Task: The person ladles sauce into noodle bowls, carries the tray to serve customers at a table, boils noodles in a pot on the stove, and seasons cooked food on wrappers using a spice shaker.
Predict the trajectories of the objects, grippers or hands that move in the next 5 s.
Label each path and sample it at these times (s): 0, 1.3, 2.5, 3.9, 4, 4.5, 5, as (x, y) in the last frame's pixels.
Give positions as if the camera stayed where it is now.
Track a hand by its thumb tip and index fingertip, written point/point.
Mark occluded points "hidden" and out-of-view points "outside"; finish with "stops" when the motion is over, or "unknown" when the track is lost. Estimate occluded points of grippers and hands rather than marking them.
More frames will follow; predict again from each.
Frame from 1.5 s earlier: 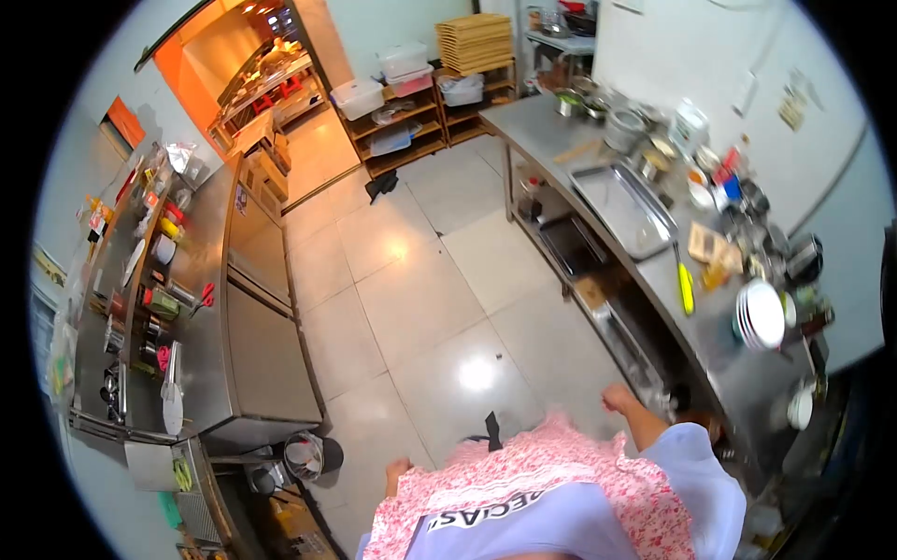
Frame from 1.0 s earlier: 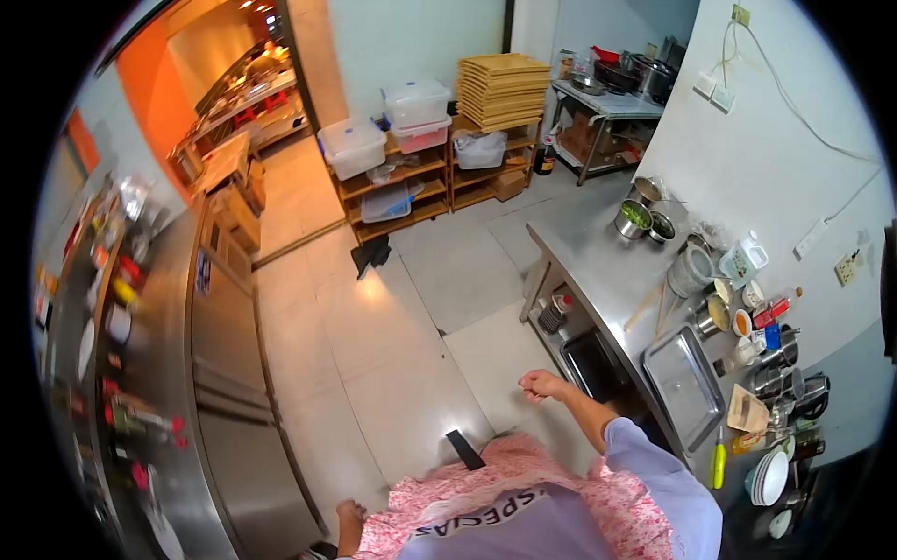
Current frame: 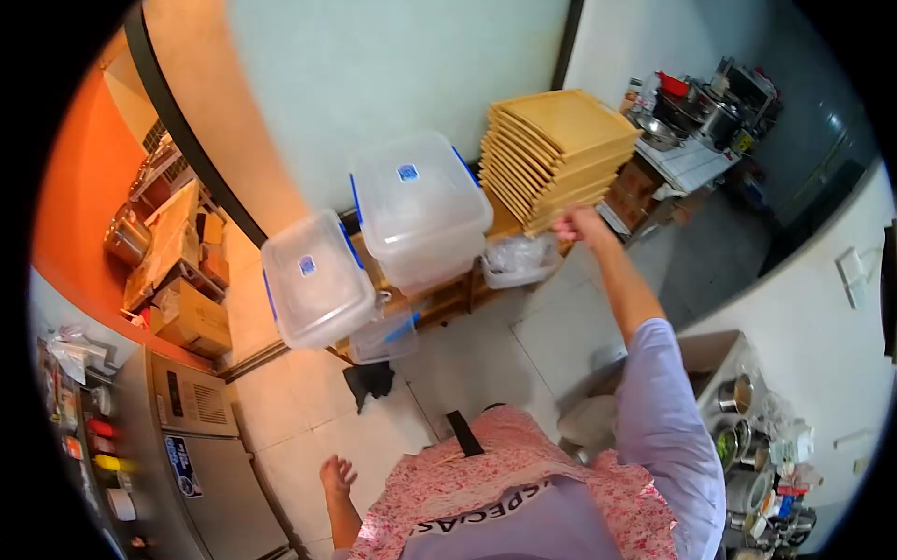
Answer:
wooden serving tray: (565, 122) (273, 242) outside outside stops
left hand: (336, 458)/(338, 458) (335, 552)/(329, 542) unknown
right hand: (564, 211)/(561, 213) (298, 366)/(295, 349) outside unknown

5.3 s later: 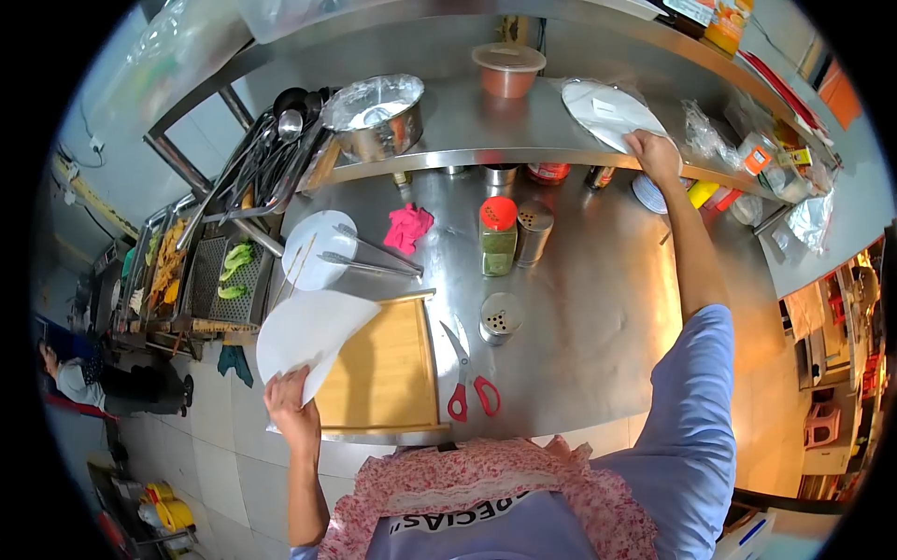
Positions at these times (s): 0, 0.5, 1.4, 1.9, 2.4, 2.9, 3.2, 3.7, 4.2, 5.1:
round white paper liner: (311, 336) (308, 367) (325, 374) (322, 367) stops
round white paper liner: (628, 129) (515, 222) (378, 378) (375, 375) (364, 370) (362, 362) stops
steel press lid with handle: (228, 215) (228, 215) (228, 215) (228, 215) (228, 215) (228, 215) (228, 215) (209, 223) (228, 276) (265, 280)
left hand: (306, 387)/(306, 370) (301, 412)/(302, 395) (305, 411)/(310, 395) (297, 399)/(300, 382) (276, 407)/(280, 391) (208, 334)/(213, 336) (212, 329)/(215, 331) stops
right hand: (632, 139)/(639, 142) (494, 278)/(492, 262) (356, 407)/(356, 395) (351, 400)/(348, 365) (340, 399)/(333, 363) (228, 338)/(215, 312) (187, 255)/(174, 235) (189, 216)/(187, 210) (196, 302)/(197, 291) (230, 301)/(230, 293)

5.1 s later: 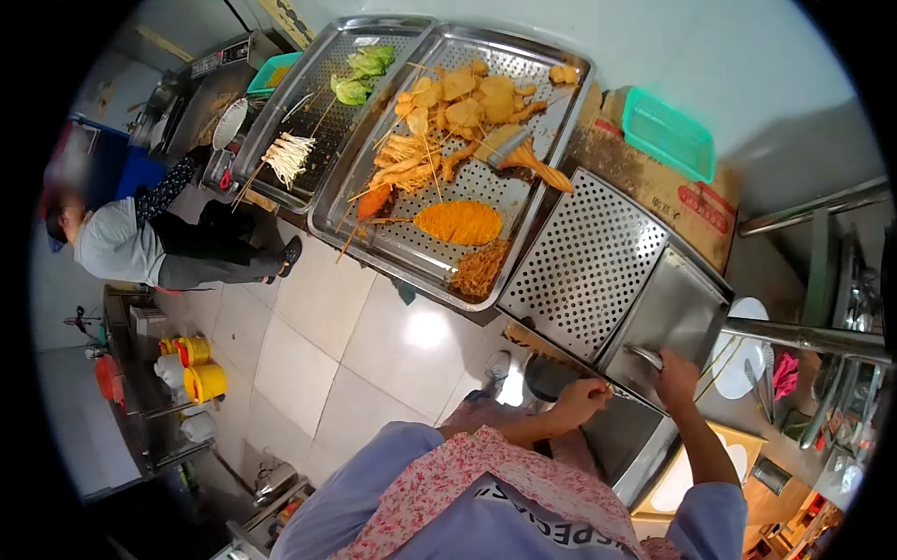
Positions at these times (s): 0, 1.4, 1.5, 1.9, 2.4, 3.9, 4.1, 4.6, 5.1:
steel press lid with handle: (670, 329) (742, 264) (747, 253) stops
skewer of leafy greens: hidden (675, 340) (674, 336) (678, 330) (696, 358) (687, 354) (686, 357) (713, 342) (712, 349)
metal tongs: (761, 385) (761, 385) (761, 385) (761, 385) (764, 376) (746, 422) (743, 423) (700, 438) (716, 417)
left hand: (604, 398)/(606, 397) (612, 406)/(615, 405) (614, 405)/(618, 404) (623, 394)/(625, 393) (625, 427)/(629, 426) (608, 407)/(608, 410) (615, 410)/(617, 415) (637, 416)/(642, 418) (639, 422)/(643, 426)
right hand: (654, 370)/(661, 359) (797, 239)/(802, 221) (796, 269)/(807, 249) (746, 409)/(759, 397) (764, 401)/(775, 387) (740, 436)/(751, 429) (737, 437)/(753, 427) (691, 459)/(729, 448) (710, 435)/(726, 434)

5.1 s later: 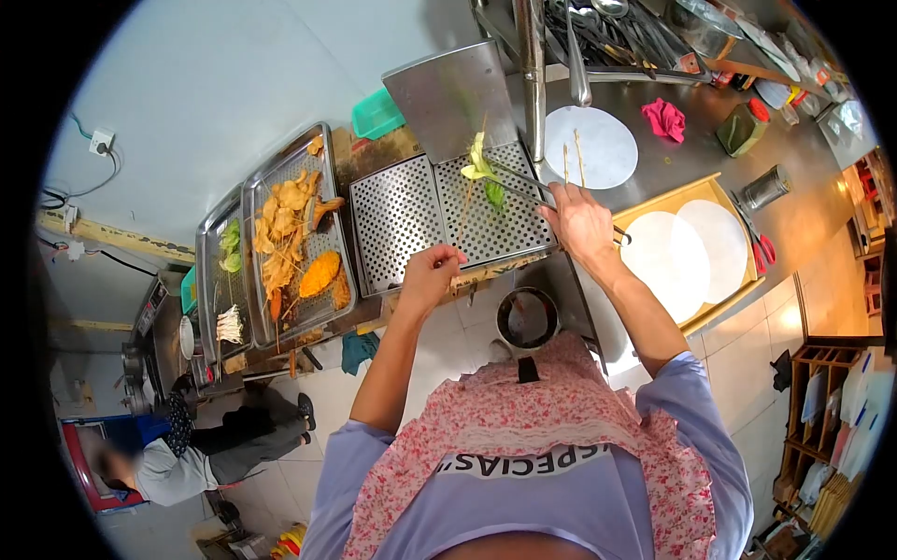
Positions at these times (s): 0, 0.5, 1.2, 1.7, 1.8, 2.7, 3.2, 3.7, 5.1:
skewer of leafy greens: (484, 171) (486, 163) (489, 176) (483, 205) (485, 206) (468, 193) (462, 200) (461, 203) (475, 182)
metal tongs: (548, 197) (548, 220) (524, 210) (529, 240) (530, 240) (518, 208) (517, 197) (511, 224) (508, 237)
left hand: (457, 263)/(465, 262) (464, 252)/(470, 252) (485, 278)/(486, 274) (496, 291)/(499, 286) (496, 293)/(500, 289) (469, 276)/(477, 273) (468, 267)/(474, 265) (465, 275)/(476, 284) (447, 297)/(455, 299)
right hand: (546, 211)/(560, 194) (558, 242)/(570, 242) (526, 220)/(523, 226) (527, 237)/(525, 244) (528, 238)/(527, 247) (507, 194)/(517, 199) (497, 185)/(508, 191) (488, 205)/(503, 219) (506, 213)/(479, 245)

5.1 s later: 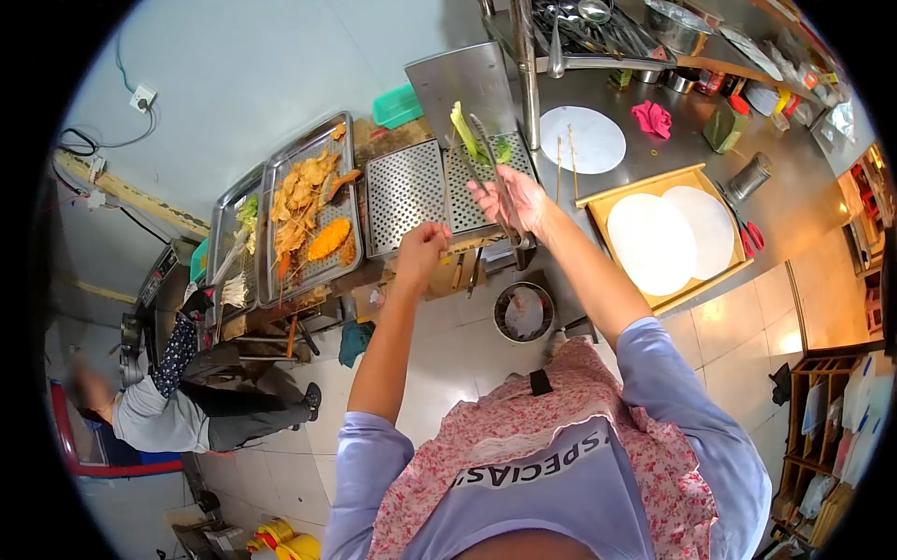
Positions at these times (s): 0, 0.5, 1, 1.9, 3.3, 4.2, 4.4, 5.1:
skewer of leafy greens: (472, 137) (467, 140) (461, 146) (437, 154) (471, 175) (471, 171) stops
metal tongs: (499, 186) (501, 172) (496, 169) (541, 138) (542, 155) (552, 138) stops
left hand: (443, 235)/(450, 237) (450, 252)/(454, 255) (455, 246)/(462, 248) (430, 238)/(436, 239) (449, 251)/(456, 255) (442, 247)/(445, 250) stops
right hand: (498, 167)/(473, 188) (501, 162)/(496, 177) (489, 167)/(492, 177) (542, 140)/(549, 136) (550, 158)/(557, 168) (563, 145)/(557, 129) (562, 139)/(556, 125) (560, 138)/(557, 127)

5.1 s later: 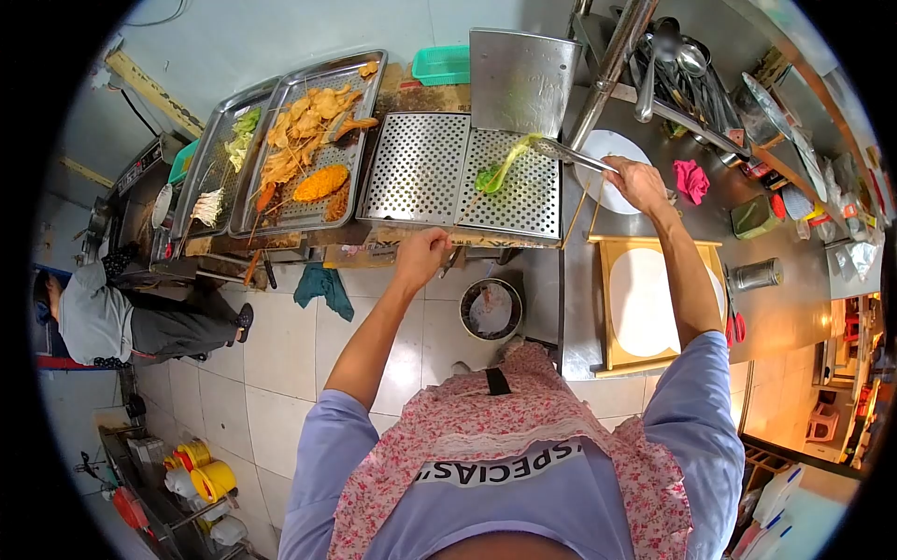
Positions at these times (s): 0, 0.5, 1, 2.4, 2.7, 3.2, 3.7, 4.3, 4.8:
skewer of leafy greens: (503, 167) (504, 168) (504, 171) (501, 177) (500, 172) (525, 134) (517, 138) (500, 103) (485, 155)
metal tongs: (600, 167) (600, 163) (598, 159) (596, 160) (593, 162) (529, 214) (544, 189) (536, 146) (518, 191)
left hand: (443, 240)/(445, 244) (439, 241)/(440, 244) (434, 243)/(437, 247) (429, 244)/(431, 250) (436, 242)/(439, 246) (454, 228)/(461, 232) (455, 245)/(461, 247) (449, 201)/(454, 206) (447, 238)/(452, 242)
right hand: (608, 175)/(609, 161) (609, 170)/(610, 160) (610, 168)/(610, 156) (617, 169)/(606, 155) (610, 172)/(604, 152) (542, 208)/(518, 222) (546, 186)/(539, 198) (530, 143)/(525, 152) (512, 194)/(507, 206)

